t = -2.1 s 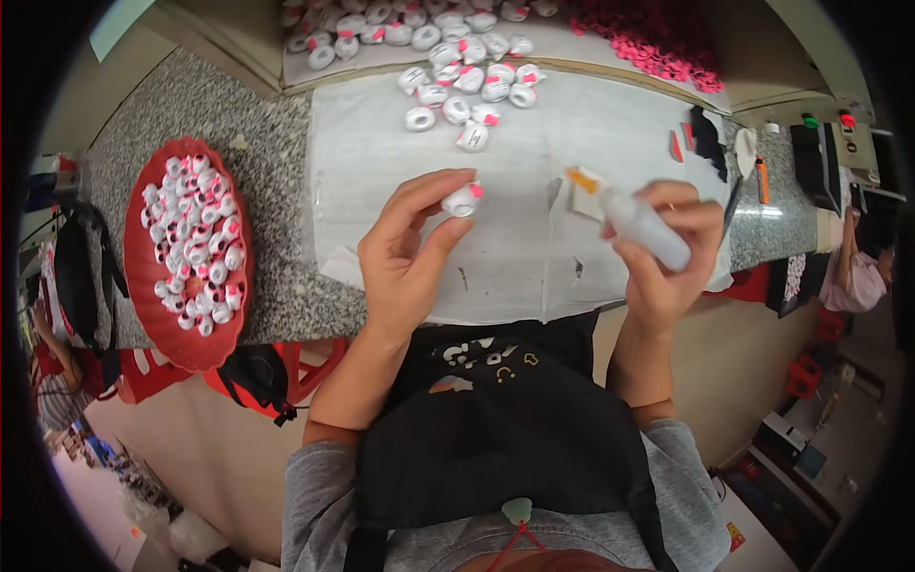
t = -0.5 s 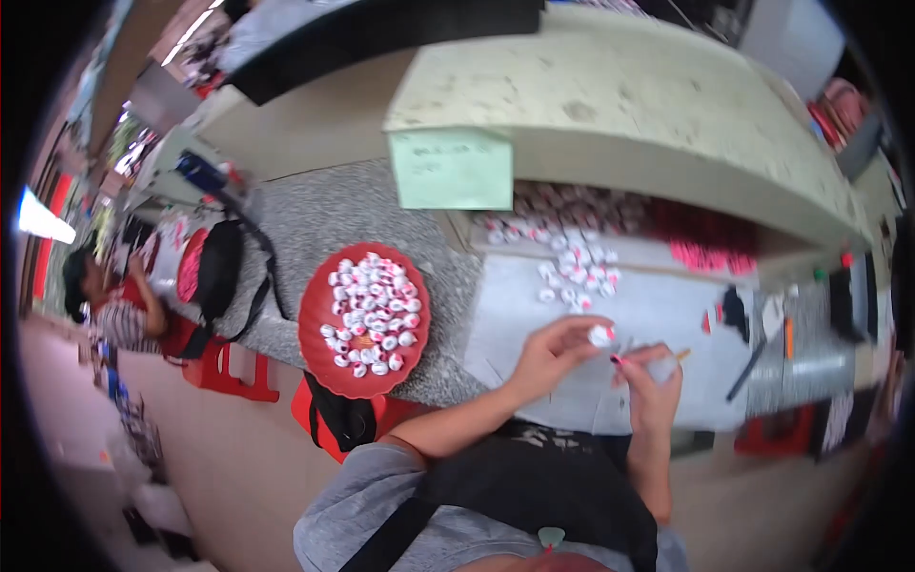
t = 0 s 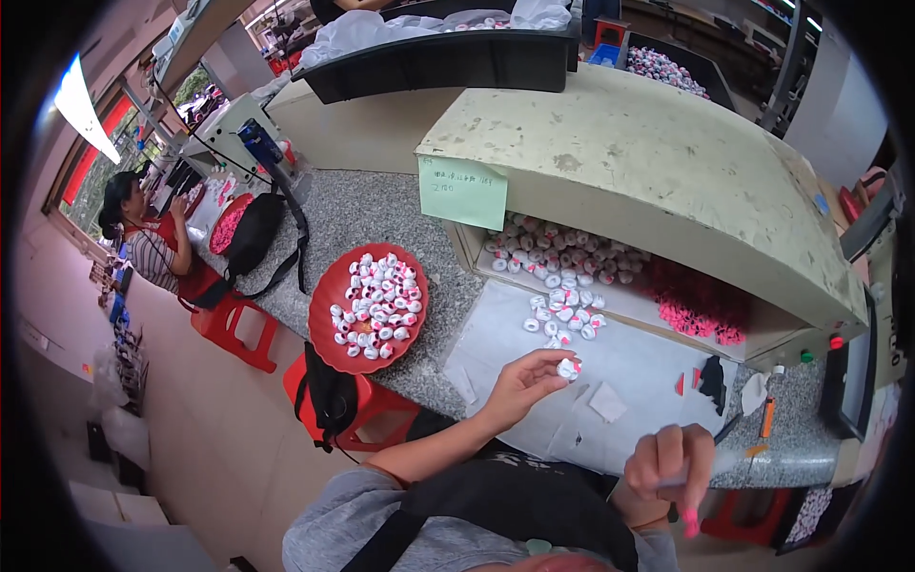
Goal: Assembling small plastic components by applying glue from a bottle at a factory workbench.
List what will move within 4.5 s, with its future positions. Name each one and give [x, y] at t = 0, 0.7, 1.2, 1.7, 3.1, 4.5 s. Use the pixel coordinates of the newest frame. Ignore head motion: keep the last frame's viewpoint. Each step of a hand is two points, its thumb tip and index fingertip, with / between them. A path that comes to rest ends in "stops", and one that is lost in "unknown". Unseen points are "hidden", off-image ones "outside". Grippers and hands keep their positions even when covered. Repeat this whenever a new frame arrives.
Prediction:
translucent glue bottle with orange nozzle: [689, 475] outside [648, 383] [599, 391] [584, 392] [582, 385]
white plastic toy head with pink bow: [569, 369] [551, 361] [553, 358] [557, 369] [553, 377] [539, 370]
small pink and black plastic part: [691, 522] [640, 443] [605, 394] [554, 377] [557, 380] [546, 373]
left hand: [561, 382]/[568, 355] [542, 376]/[550, 348] [545, 372]/[555, 342] [547, 381]/[558, 355] [539, 384]/[555, 363] [526, 375]/[533, 358]
right hand: [686, 492]/[683, 486] outside [612, 399]/[619, 395] [567, 385]/[573, 381] [552, 391]/[558, 366] [558, 386]/[562, 361]

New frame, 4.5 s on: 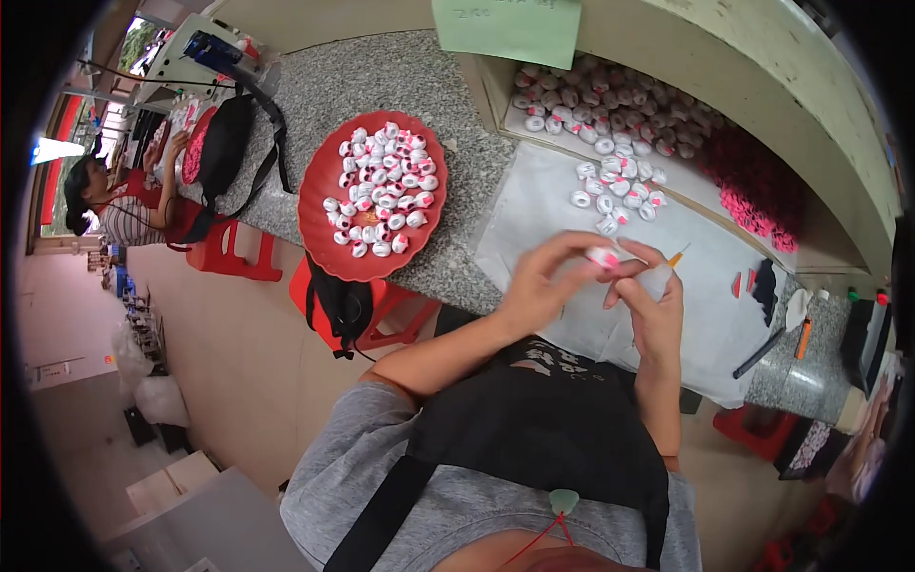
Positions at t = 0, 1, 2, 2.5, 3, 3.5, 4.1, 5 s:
translucent glue bottle with orange nozzle: [653, 280] [689, 274] [677, 328] [672, 329] [672, 328] [674, 328] [675, 327] [698, 186]
white plastic toy head with pink bow: [580, 199] [573, 197] [605, 243] [604, 243] [605, 247] [606, 250] [607, 247] [539, 210]
left hand: [585, 266]/[593, 243] [573, 210]/[578, 190] [602, 263]/[605, 217] [600, 264]/[603, 218] [601, 266]/[605, 222] [602, 271]/[614, 232] [601, 267]/[610, 227] [541, 225]/[535, 188]
right hand: [625, 281]/[627, 246] [686, 288]/[695, 254] [639, 331]/[690, 316] stops

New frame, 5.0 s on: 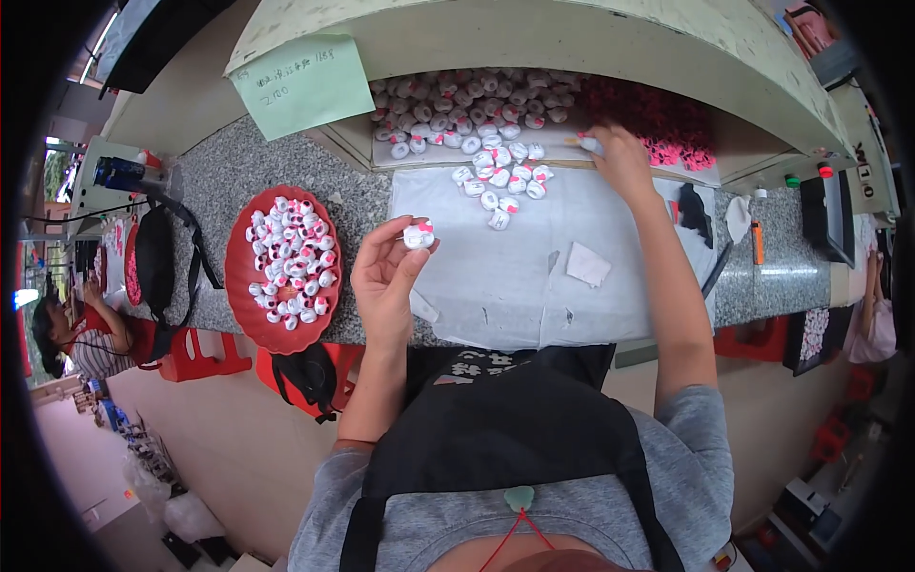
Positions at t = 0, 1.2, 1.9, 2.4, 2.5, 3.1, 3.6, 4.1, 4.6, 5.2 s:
translucent glue bottle with orange nozzle: [592, 144] [574, 255] [560, 270] [563, 273] [564, 275] [560, 279] [541, 274] [577, 252] [616, 260] [584, 326]
white plastic toy head with pink bow: [417, 236] [502, 250] [508, 268] [512, 268] [511, 267] [505, 277] [496, 276] hidden hidden hidden
white plastic toy head with pink bow: [499, 219] [499, 219] [499, 219] [499, 219] [499, 219] [499, 219] [499, 219] [498, 216] [486, 231] [497, 249]
small pink and black plastic part: hidden [509, 258] [518, 271] [522, 271] [521, 269] [516, 279] [504, 278] hidden hidden hidden
left hand: [424, 250]/[407, 217] [500, 268]/[500, 232] [500, 282]/[506, 254] [503, 284]/[511, 252] [502, 282]/[507, 250] [499, 288]/[502, 264] [493, 287]/[494, 263] [487, 246]/[486, 220] [484, 244]/[475, 214] [493, 272]/[487, 228]
right hand: [598, 155]/[593, 132] [524, 262]/[532, 252] [511, 284]/[512, 252] [518, 286]/[519, 253] [520, 283]/[517, 251] [519, 291]/[513, 261] [503, 288]/[500, 265] [563, 267]/[567, 233] [603, 277]/[621, 247] [546, 342]/[596, 312]

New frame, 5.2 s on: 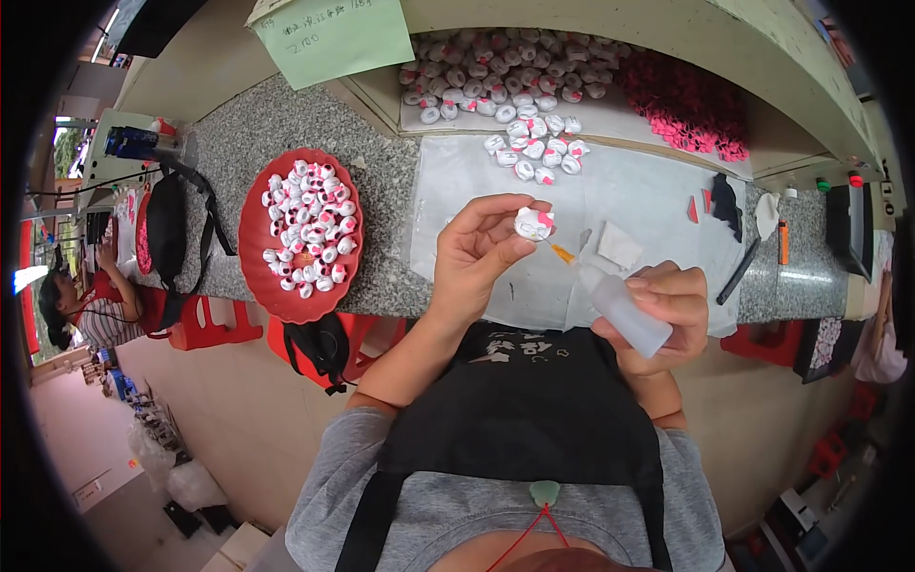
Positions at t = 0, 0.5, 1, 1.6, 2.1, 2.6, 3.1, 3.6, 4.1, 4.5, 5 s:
translucent glue bottle with orange nozzle: [625, 310] [626, 311] [623, 311] [619, 311] [628, 301] [658, 113] [673, 156] [612, 229] [600, 237] [593, 246] [598, 248]
white plastic toy head with pink bow: [535, 223] [537, 225] [541, 228] [543, 232] [543, 230] [475, 194] [493, 207] [531, 218] [534, 225] [542, 243] [548, 245]
small pink and black plastic part: hidden hidden hidden hidden hidden hidden [629, 147] [546, 236] [539, 232] [549, 244] [556, 246]
left hand: [531, 247]/[527, 200] [532, 247]/[528, 201] [536, 249]/[534, 206] [545, 256]/[542, 212] [540, 251]/[539, 210] [475, 215]/[462, 173] [500, 226]/[492, 189] [529, 235]/[528, 200] [534, 246]/[533, 208] [532, 257]/[536, 225] [536, 259]/[546, 231]
right hand: [584, 325]/[639, 297] [588, 321]/[636, 296] [587, 318]/[638, 298] [582, 320]/[630, 299] [596, 308]/[644, 288] [648, 124]/[658, 106] [645, 151]/[651, 154] [569, 238]/[575, 231] [553, 241]/[566, 231] [546, 258]/[549, 225] [552, 263]/[556, 230]

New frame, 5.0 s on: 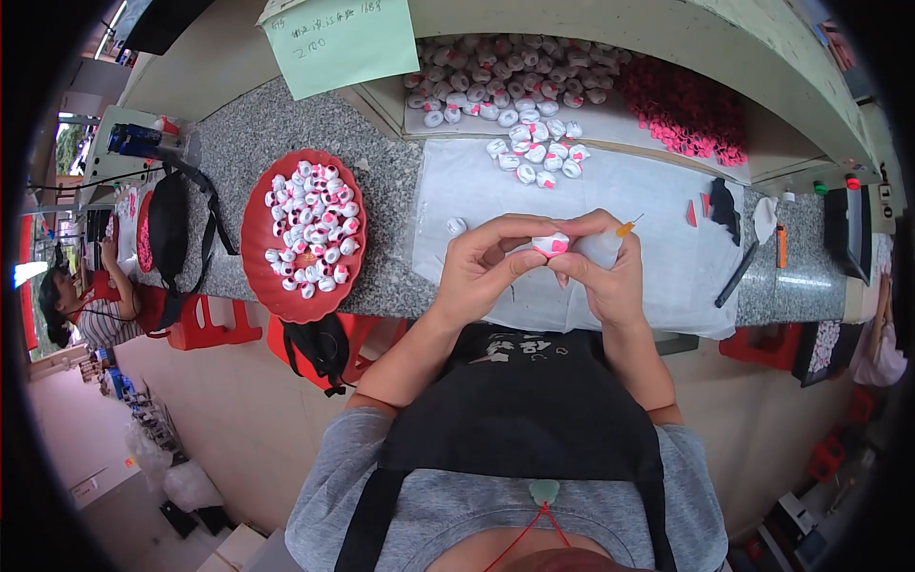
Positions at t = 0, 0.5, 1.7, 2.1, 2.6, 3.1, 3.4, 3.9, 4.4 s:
translucent glue bottle with orange nozzle: [599, 249] [599, 248] [770, 511] [765, 485] [687, 286] [640, 257] [657, 287] [615, 307] [620, 309]
white plastic toy head with pink bow: [550, 245] [547, 243] [441, 205] stops
white plastic toy head with pink bow: [546, 179] [546, 179] [546, 179] [546, 190] [547, 205] [547, 223] [539, 227] stops
left hand: [538, 260]/[548, 232] [542, 264]/[546, 234] [456, 209]/[457, 193] [541, 190]/[554, 177] [542, 184]/[552, 171] [541, 229]/[546, 209] [537, 248]/[535, 208] stops
right hand: [553, 263]/[558, 231] [558, 261]/[557, 233] [697, 570]/[758, 565] [721, 528]/[754, 526] [696, 297]/[688, 242] [636, 278]/[642, 218] [630, 299]/[674, 273] [579, 320]/[630, 296] [588, 318]/[635, 299]

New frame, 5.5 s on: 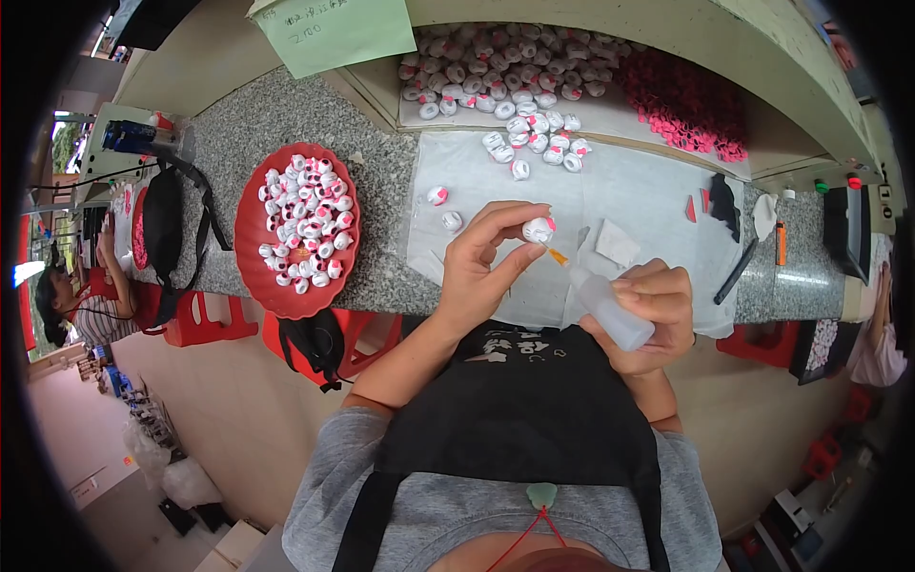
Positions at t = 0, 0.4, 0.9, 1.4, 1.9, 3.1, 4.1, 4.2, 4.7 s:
translucent glue bottle with orange nozzle: [610, 307] [642, 262] [648, 139] [672, 203] [607, 235] [599, 259] stops
white plastic toy head with pink bow: [539, 229] [498, 204] [471, 200] [510, 199] [543, 221] [555, 257] [554, 252] [552, 247] [549, 256]
small pink and black plastic part: hidden hidden hidden [625, 179] [544, 233] [562, 260] [561, 255] [560, 249] [556, 258]
left hand: [539, 252]/[542, 212] [501, 226]/[494, 185] [475, 221]/[463, 179] [509, 221]/[502, 178] [533, 242]/[541, 206] [540, 269]/[551, 243] [541, 266]/[548, 239] [540, 261]/[546, 234] [535, 266]/[541, 244]
right hand: [577, 316]/[623, 300] [623, 265]/[660, 252] [650, 147]/[650, 121] [636, 187]/[642, 183] [563, 237]/[571, 231] [552, 274]/[558, 241] [560, 268]/[553, 235] [559, 262]/[553, 231] [549, 273]/[552, 240]

